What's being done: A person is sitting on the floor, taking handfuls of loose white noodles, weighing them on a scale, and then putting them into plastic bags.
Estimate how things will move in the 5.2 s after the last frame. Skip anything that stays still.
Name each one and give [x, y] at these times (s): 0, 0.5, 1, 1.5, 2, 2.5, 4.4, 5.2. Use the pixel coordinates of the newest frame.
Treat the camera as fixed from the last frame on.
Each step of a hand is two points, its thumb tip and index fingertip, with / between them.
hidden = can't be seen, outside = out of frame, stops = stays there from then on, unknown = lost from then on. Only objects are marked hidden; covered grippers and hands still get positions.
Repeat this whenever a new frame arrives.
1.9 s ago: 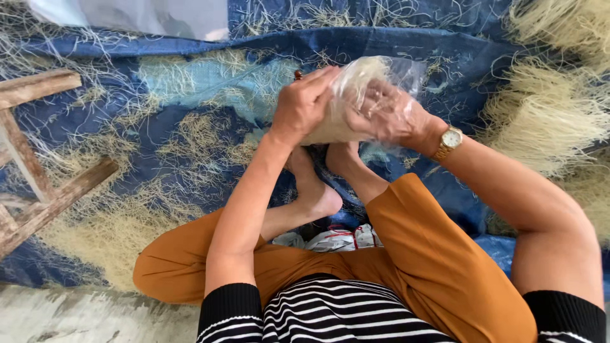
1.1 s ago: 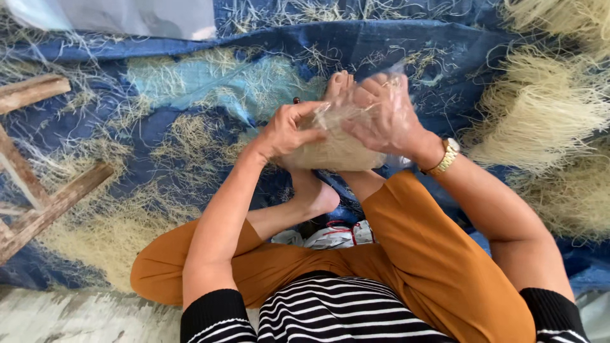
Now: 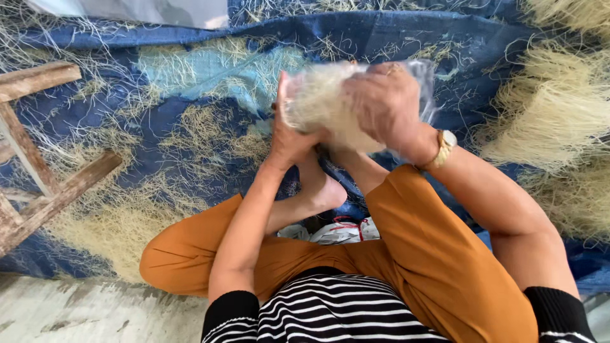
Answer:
clear plastic bag of white noodles: [338, 105] [348, 108] [336, 77] [331, 79] [324, 90] [322, 99] outside [313, 92]
left hand: [332, 132]/[281, 75] [332, 133]/[318, 99] [334, 126]/[330, 110] [407, 162]/[369, 128] [404, 159]/[402, 160] [381, 163]/[380, 163] outside [421, 76]/[420, 92]
right hand: [340, 98]/[346, 93] [336, 148]/[332, 127] [345, 140]/[336, 128] [362, 143]/[346, 127] [368, 121]/[366, 116] [352, 140]/[332, 129] unknown

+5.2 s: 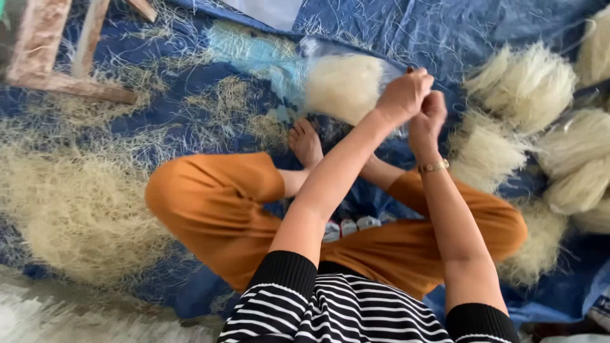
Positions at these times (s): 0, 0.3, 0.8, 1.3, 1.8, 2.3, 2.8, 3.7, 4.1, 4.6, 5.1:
clear plastic bag of white noodles: [347, 86] [362, 74] [365, 83] [356, 136] [358, 140] [358, 140] [357, 136] [353, 130] [358, 128] [360, 124] [351, 117]
left hand: [420, 90]/[420, 96] [435, 86]/[437, 83] [352, 82]/[333, 74] [328, 152]/[314, 117] [334, 139]/[323, 118] [337, 135]/[325, 124] [342, 138]/[321, 109] [339, 139]/[313, 113] [350, 140]/[323, 112] [348, 130]/[329, 106] [334, 93]/[340, 90]
right hand: [417, 100]/[421, 105] [412, 100]/[414, 95] [401, 100]/[412, 100] [409, 151]/[412, 149] [383, 153]/[381, 149] [374, 148]/[372, 145] [367, 130]/[369, 120] [349, 122]/[356, 103] [400, 115]/[385, 120] [420, 111]/[421, 118] [387, 116]/[382, 113]

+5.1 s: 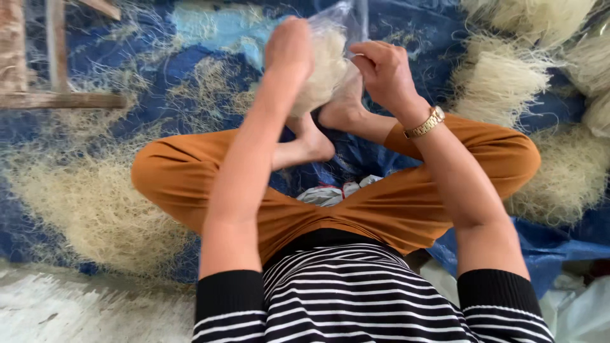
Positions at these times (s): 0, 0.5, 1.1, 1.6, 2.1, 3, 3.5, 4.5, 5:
clear plastic bag of white noodles: [322, 65] [295, 44] [296, 65] [301, 50] [298, 61] [302, 78] [301, 50] [308, 46] [310, 56]
left hand: [301, 43]/[308, 38] [249, 59]/[254, 66] [246, 71]/[253, 78] [222, 37]/[240, 37] [207, 27]/[230, 32] [235, 50]/[241, 49] [279, 77]/[249, 35] [283, 23]/[294, 29] [265, 26]/[280, 43]
right hand: [356, 53]/[351, 52] [355, 42]/[340, 42] [365, 54]/[351, 61] [370, 33]/[358, 34] [368, 42]/[363, 50] [363, 47]/[354, 38] [331, 61]/[336, 17] [338, 22]/[331, 26] [319, 44]/[328, 54]

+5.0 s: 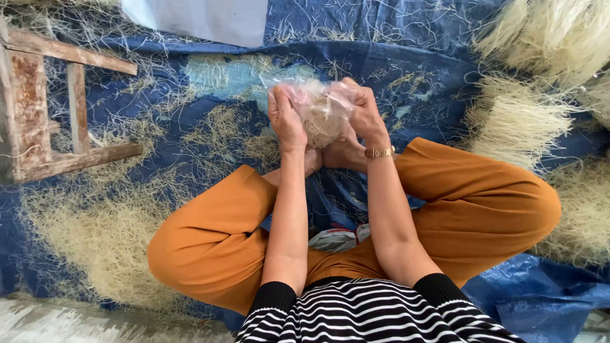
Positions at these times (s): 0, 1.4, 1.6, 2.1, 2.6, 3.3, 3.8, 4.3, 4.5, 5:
clear plastic bag of white noodles: [321, 114] [321, 113] [321, 114] [320, 114] [317, 114] [320, 109] [320, 108] [320, 113] [316, 112] [329, 103]
left hand: [276, 90]/[291, 104] [290, 89]/[300, 109] [295, 84]/[307, 107] [292, 84]/[307, 79] [317, 95]/[293, 67] [296, 88]/[311, 101] [324, 89]/[326, 78] [318, 91]/[316, 98] [321, 77]/[314, 106] [338, 70]/[331, 93]
right hand: [330, 102]/[339, 111] [347, 51]/[337, 65] [342, 61]/[338, 81] [303, 101]/[303, 68] [305, 84]/[305, 87] [330, 75]/[327, 85] [332, 82]/[326, 93] [316, 69]/[305, 79] [325, 79]/[312, 70] [344, 69]/[351, 80]

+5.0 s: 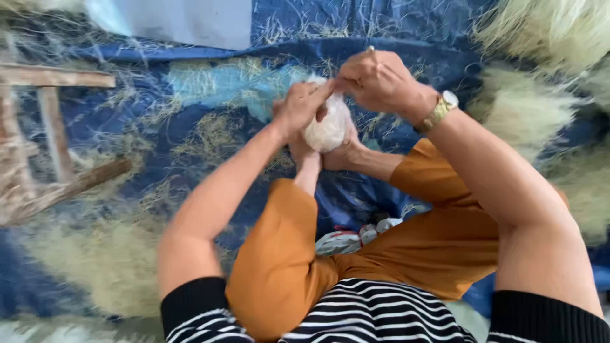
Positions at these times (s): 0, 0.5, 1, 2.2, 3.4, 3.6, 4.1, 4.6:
clear plastic bag of white noodles: [324, 116] [317, 110] [316, 110] [314, 107] [301, 79] [316, 92] [275, 85] [275, 91]
left hand: [332, 82]/[326, 105] [332, 115]/[323, 102] [317, 117]/[310, 110] [305, 97]/[305, 100] [284, 112]/[285, 126] [285, 118]/[281, 135] [233, 99]/[240, 82] [247, 79]/[248, 59]
right hand: [338, 79]/[346, 90] [323, 127]/[326, 87] [323, 110]/[319, 93] [317, 96]/[310, 93] [310, 99]/[316, 107] [314, 118]/[319, 125] [290, 73]/[291, 73] [282, 67]/[275, 40]

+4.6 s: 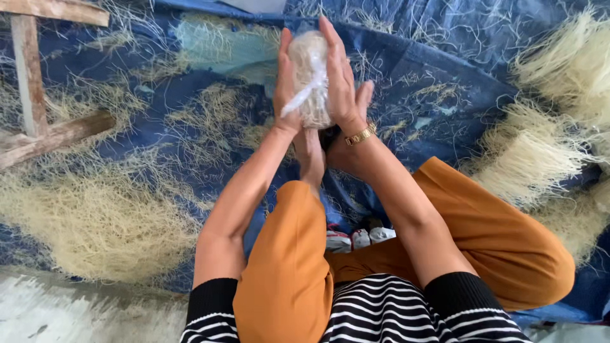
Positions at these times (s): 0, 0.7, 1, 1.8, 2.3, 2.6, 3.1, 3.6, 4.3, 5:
clear plastic bag of white noodles: [311, 79] [316, 83] [323, 84] [338, 115] [349, 109] [348, 110] [340, 112] [342, 113] [348, 108] [349, 104]
left hand: [282, 58]/[284, 32] [287, 64]/[285, 36] [307, 115]/[300, 84] [321, 104]/[328, 113] [338, 89]/[332, 94] [337, 87]/[340, 87] [338, 99]/[340, 104] [342, 103]/[340, 105] [344, 112]/[343, 110] [354, 109]/[339, 128]
right hand: [330, 56]/[326, 20] [331, 54]/[322, 28] [325, 65]/[325, 41] [357, 94]/[354, 98] [371, 99]/[365, 95] [361, 110]/[352, 115] [349, 87]/[345, 94] [348, 84]/[353, 93] [355, 106]/[353, 112] [354, 102]/[352, 113]

